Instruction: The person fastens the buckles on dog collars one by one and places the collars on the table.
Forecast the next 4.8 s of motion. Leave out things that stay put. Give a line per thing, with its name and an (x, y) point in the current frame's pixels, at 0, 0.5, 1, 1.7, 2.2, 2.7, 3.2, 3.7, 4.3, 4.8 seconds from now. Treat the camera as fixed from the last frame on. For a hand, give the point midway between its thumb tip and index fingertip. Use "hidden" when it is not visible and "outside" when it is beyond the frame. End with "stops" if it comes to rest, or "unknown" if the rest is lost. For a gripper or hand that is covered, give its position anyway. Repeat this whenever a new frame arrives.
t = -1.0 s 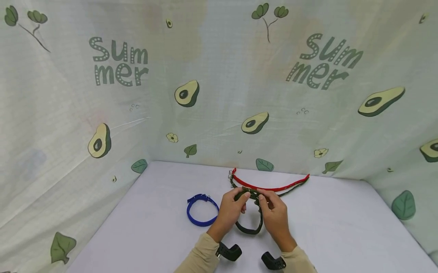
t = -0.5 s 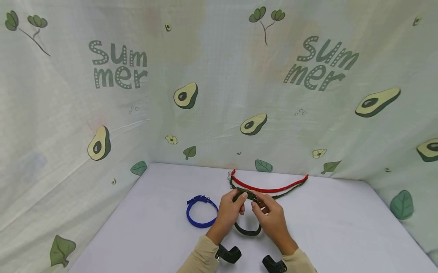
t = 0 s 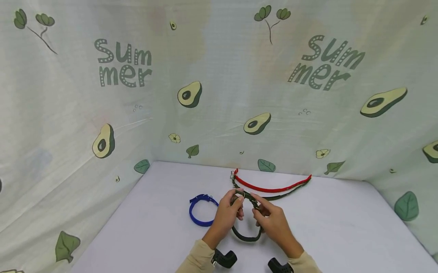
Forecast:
dark green dog collar: (248, 239) (249, 237) (247, 241) (243, 241) (242, 242) (240, 242) stops
left hand: (246, 196) (247, 199) (241, 206) (234, 209) (232, 211) stops
right hand: (253, 205) (258, 203) (257, 207) (255, 212) (254, 216) (252, 218) stops

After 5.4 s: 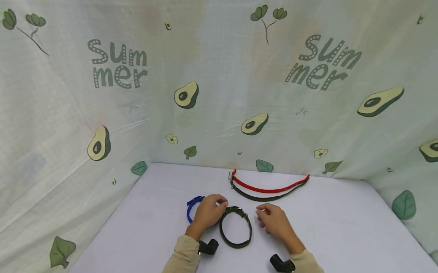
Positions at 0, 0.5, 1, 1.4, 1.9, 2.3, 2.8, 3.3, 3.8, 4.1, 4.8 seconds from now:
dark green dog collar: (266, 199) (266, 199) (266, 199) (266, 199) (266, 199) (264, 198) (266, 199) (267, 202) (267, 204) (266, 207) (265, 217)
left hand: (229, 205) (242, 204) (241, 200) (241, 198) (241, 193) stops
right hand: (258, 213) (282, 203) (291, 196) (294, 193) (298, 189) (297, 191) (297, 193) stops

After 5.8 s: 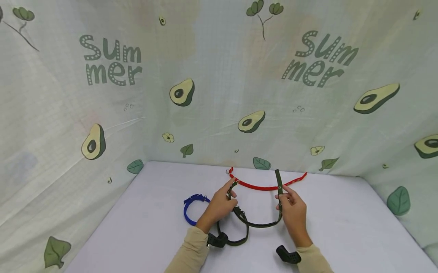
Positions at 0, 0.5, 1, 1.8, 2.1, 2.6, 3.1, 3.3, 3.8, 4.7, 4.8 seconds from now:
dark green dog collar: (260, 225) (259, 233) (258, 235) (258, 239) stops
left hand: (236, 190) (240, 192) (237, 189) (239, 190) (241, 190) (239, 191) (242, 190) (243, 191) (245, 192) (248, 192) (249, 192)
right hand: (286, 191) (278, 194) (273, 197) (267, 202) (265, 203) stops

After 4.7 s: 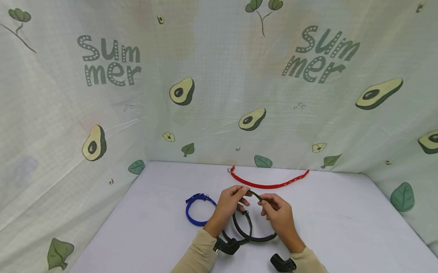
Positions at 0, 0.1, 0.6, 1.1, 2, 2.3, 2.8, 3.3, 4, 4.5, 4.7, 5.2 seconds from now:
left hand: (250, 191) (251, 191) (254, 193) (257, 193) (253, 187) (254, 189) (264, 202) (263, 199) (261, 200) (259, 196) stops
right hand: (263, 202) (264, 201) (261, 202) (259, 198) (260, 201) (262, 201) (267, 201) (271, 196) (274, 192) (276, 188) (274, 190) (272, 194)

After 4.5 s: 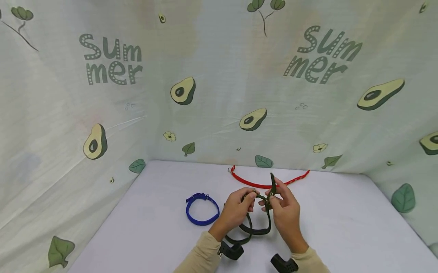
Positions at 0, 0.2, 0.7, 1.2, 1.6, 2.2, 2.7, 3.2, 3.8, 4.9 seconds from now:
left hand: (260, 196) (260, 196) (259, 195) (260, 195) (258, 193) (254, 190) (256, 190) (251, 188) (247, 185) (254, 191)
right hand: (276, 188) (275, 190) (272, 194) (269, 197) (269, 195) (267, 196) stops

